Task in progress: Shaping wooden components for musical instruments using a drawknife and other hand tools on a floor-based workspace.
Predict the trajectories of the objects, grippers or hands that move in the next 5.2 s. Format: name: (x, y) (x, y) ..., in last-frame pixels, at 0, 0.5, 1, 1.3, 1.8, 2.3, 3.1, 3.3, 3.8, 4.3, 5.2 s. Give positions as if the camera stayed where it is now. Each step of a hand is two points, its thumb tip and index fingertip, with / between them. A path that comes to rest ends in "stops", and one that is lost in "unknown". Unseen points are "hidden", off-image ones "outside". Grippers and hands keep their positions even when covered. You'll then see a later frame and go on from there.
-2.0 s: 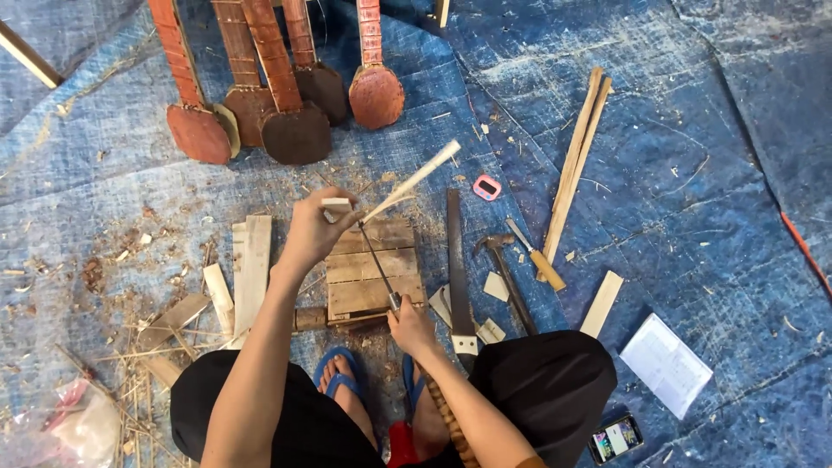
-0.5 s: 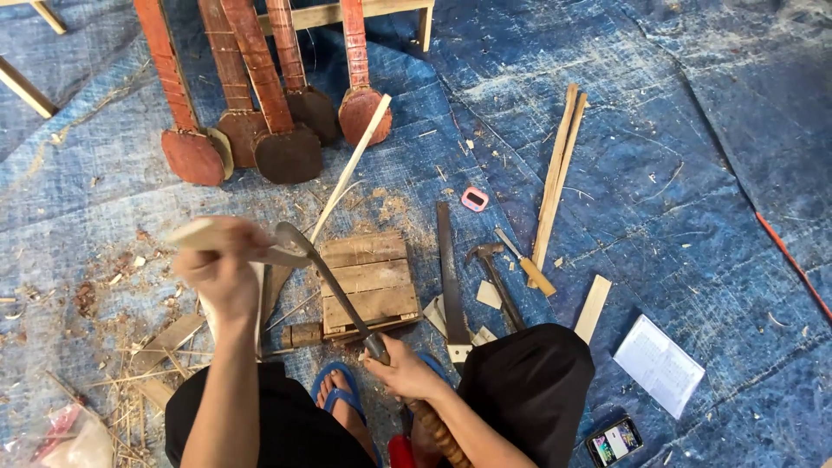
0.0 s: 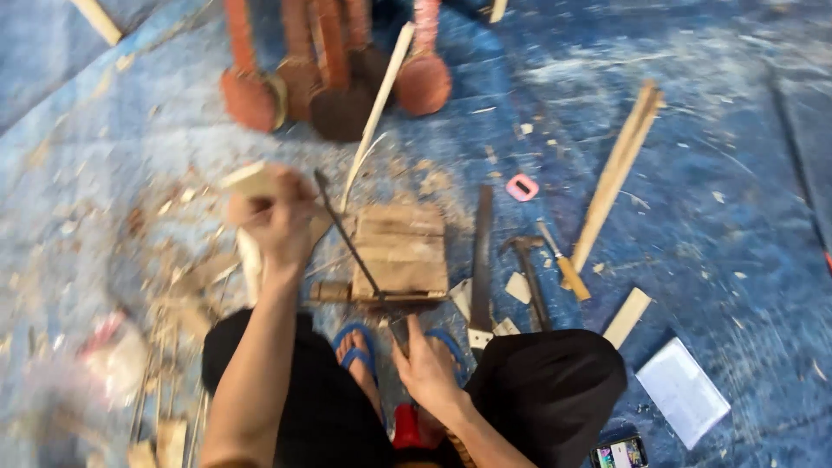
long-handled hooked knife: (394, 325) (415, 324) (428, 300) (425, 299) (425, 294) (427, 298) (426, 293) (423, 288) (421, 292) stops
pale flat wooden slat: (276, 195) (276, 200) (367, 176) (373, 182) (380, 183) (383, 182) (383, 183) (379, 179) (371, 178) (370, 181) (384, 184)
left hand: (279, 170)/(294, 179) (246, 165)/(283, 190) (364, 140)/(380, 145) (386, 165)/(386, 156) (382, 176)/(385, 166) (387, 175)/(387, 172) (386, 170)/(383, 172) (376, 166)/(371, 170) (371, 165)/(367, 171) (367, 169)/(364, 165) (390, 174)/(387, 173)
right hand: (397, 342)/(404, 312) (406, 338)/(400, 336) (414, 304)/(416, 304) (413, 305)/(415, 304) (414, 296)/(416, 303) (417, 301)/(419, 309) (418, 291)/(417, 301) (409, 292)/(414, 297) (411, 297)/(412, 311) (408, 295)/(419, 305) (408, 299)/(410, 310)

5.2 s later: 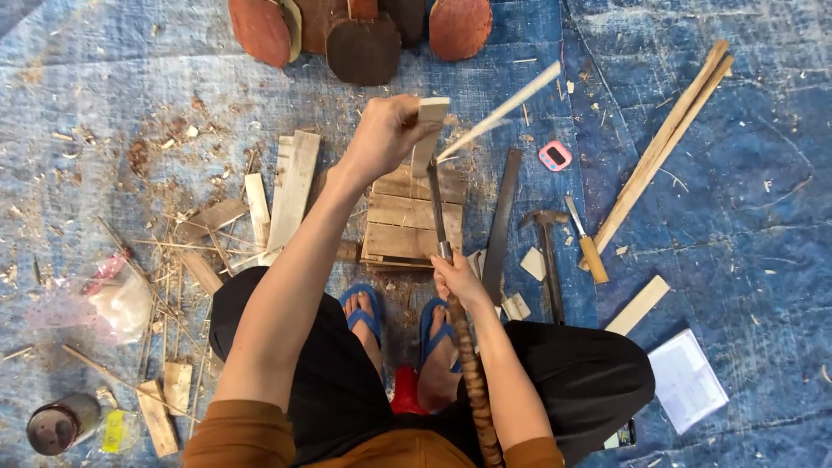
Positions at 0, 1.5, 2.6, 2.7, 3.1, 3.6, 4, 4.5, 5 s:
long-handled hooked knife: (446, 255) (481, 261) (473, 275) (462, 275) (439, 279) (435, 273) (440, 273) (424, 284) (426, 284)
pale flat wooden slat: (428, 134) (430, 135) (398, 150) (396, 156) (400, 171) (392, 164) (398, 172) stops
left hand: (436, 123)/(433, 122) (433, 127)/(433, 123) (373, 115)/(377, 100) (370, 124)/(374, 112) (371, 153)/(373, 140) (353, 162)/(349, 151) (359, 163)/(358, 151) stops
right hand: (434, 257)/(434, 268) (464, 261)/(460, 269) (456, 273)/(456, 268) (446, 274)/(447, 272) (424, 278)/(430, 277) (427, 277)/(439, 262) (425, 277)/(438, 267) (418, 287)/(429, 263) (421, 284)/(425, 275)

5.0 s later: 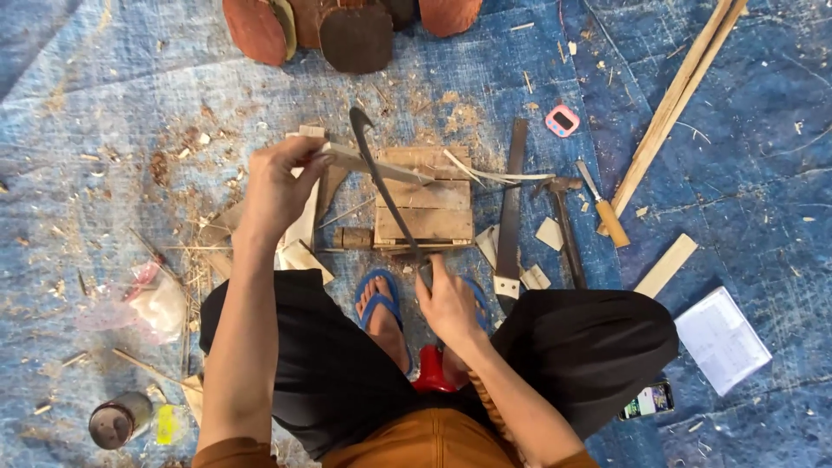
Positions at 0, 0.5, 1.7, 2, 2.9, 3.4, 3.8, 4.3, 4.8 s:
long-handled hooked knife: (425, 273) (421, 275) (424, 273) (483, 258) (523, 229) (507, 229) (507, 251) (487, 268) (476, 273)
pale flat wooden slat: (368, 164) (375, 163) (338, 146) (259, 121) (370, 160) (339, 131) (376, 125) (402, 134) (398, 135)
left hand: (328, 160)/(328, 146) (338, 156)/(337, 143) (293, 116)/(292, 113) (134, 121)/(127, 120) (248, 91)/(259, 95) (339, 126)/(338, 105) (383, 137)/(388, 126) (405, 139)/(407, 136) (400, 132)/(406, 124)
right hand: (420, 273)/(423, 263) (415, 279)/(419, 263) (417, 277)/(420, 261) (472, 259)/(477, 249) (504, 223)/(487, 248) (488, 228)/(491, 206) (517, 218)/(475, 216) (461, 190)/(441, 186) (464, 171)/(445, 141)

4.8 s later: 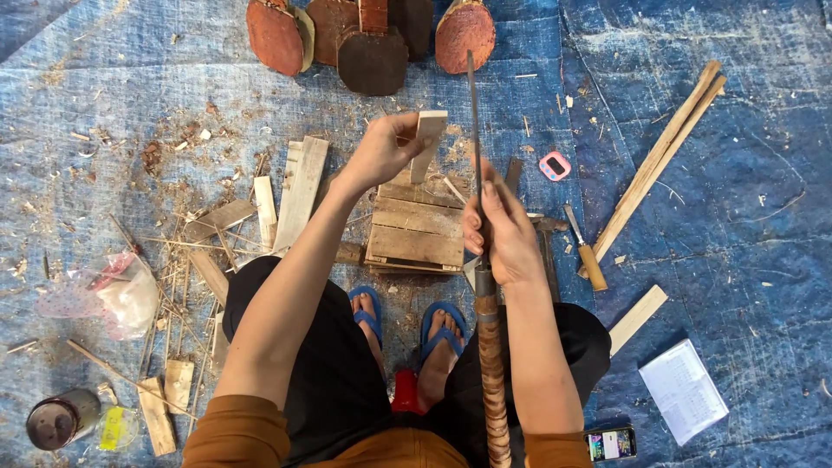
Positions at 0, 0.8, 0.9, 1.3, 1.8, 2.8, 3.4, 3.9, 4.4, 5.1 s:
long-handled hooked knife: (485, 281) (481, 286) (482, 285) (481, 283) (481, 282) (481, 279) (488, 296) (483, 283) (481, 299) (468, 285)
pale flat wooden slat: (425, 146) (428, 155) (429, 154) (438, 160) (439, 161) (439, 157) (443, 168) (441, 157) (437, 167) (431, 163)
left hand: (427, 143)/(434, 137) (427, 147)/(437, 136) (428, 147)/(438, 135) (435, 156)/(445, 152) (439, 160)/(443, 157) (434, 166)/(431, 178) (438, 175)/(431, 182) (434, 177)/(427, 181) (431, 182)/(424, 185) (420, 179)/(411, 183)
right hand: (487, 185)/(472, 156) (475, 188)/(465, 150) (475, 188)/(464, 149) (477, 183)/(466, 148) (479, 178)/(468, 141) (480, 179)/(470, 141) (489, 187)/(476, 146) (486, 186)/(473, 149) (485, 199)/(471, 156) (461, 187)/(449, 157)

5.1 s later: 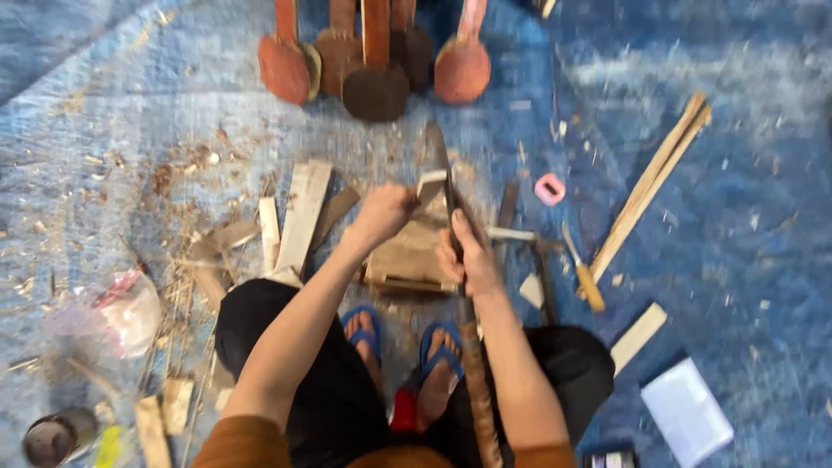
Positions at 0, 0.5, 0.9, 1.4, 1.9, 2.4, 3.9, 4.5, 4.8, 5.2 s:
long-handled hooked knife: (465, 307) (473, 321) (473, 318) (460, 311) (453, 306) (449, 310) (442, 321) (445, 332) (447, 322) (447, 330)
pale flat wooden slat: (428, 190) (430, 193) (434, 188) (427, 195) (417, 192) (417, 188) (405, 193) (399, 194) (401, 198) (404, 198)
left hand: (417, 205)/(409, 209) (421, 199)/(413, 203) (416, 196)/(421, 192) (372, 181)/(371, 165) (364, 175)/(368, 163) (387, 193)/(398, 157) (397, 195)/(395, 207) (396, 199)/(395, 206) stops
right hand: (457, 213)/(446, 185) (453, 233)/(439, 226) (464, 235)/(446, 246) (448, 238)/(435, 255) (435, 238)/(420, 249) (431, 236)/(419, 246) (420, 247)/(415, 257) (424, 248)/(412, 261) stops

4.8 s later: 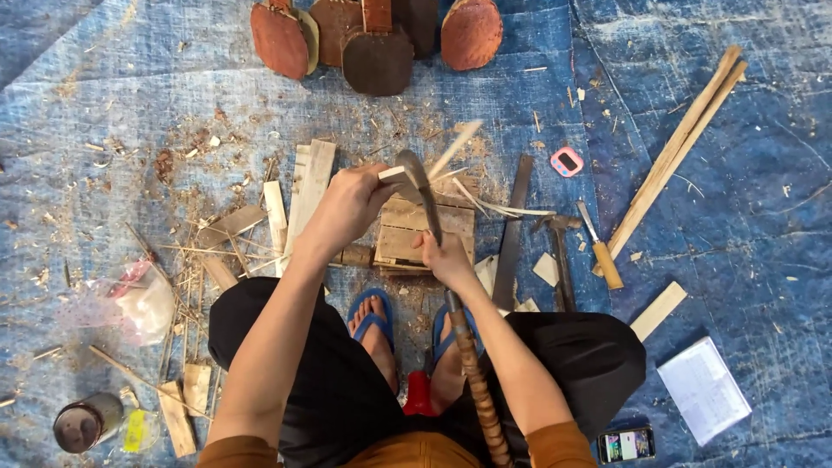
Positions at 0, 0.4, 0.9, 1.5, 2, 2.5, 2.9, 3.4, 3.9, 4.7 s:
long-handled hooked knife: (455, 307) (453, 319) (455, 306) (456, 299) (452, 302) (453, 304) (451, 304) (458, 299) (449, 277) (458, 280)
pale flat wooden slat: (399, 182) (403, 182) (406, 182) (411, 178) (410, 179) (409, 175) (410, 180) (413, 151) (418, 156) (432, 137)
left hand: (393, 189)/(392, 195) (395, 189)/(394, 193) (397, 189)/(398, 196) (403, 185)/(397, 190) (400, 183)/(396, 189) (404, 175)/(399, 183) (401, 179)/(400, 184) (410, 161)/(409, 163) (415, 151)/(412, 159) (447, 148)/(451, 137)
right hand: (429, 235)/(415, 250) (431, 235)/(416, 248) (431, 237)/(417, 249) (428, 234)/(416, 249) (427, 235)/(419, 248) (430, 232)/(416, 245) (427, 237)/(416, 249) (434, 227)/(422, 241) (432, 263)/(432, 269) (445, 265)/(436, 276)

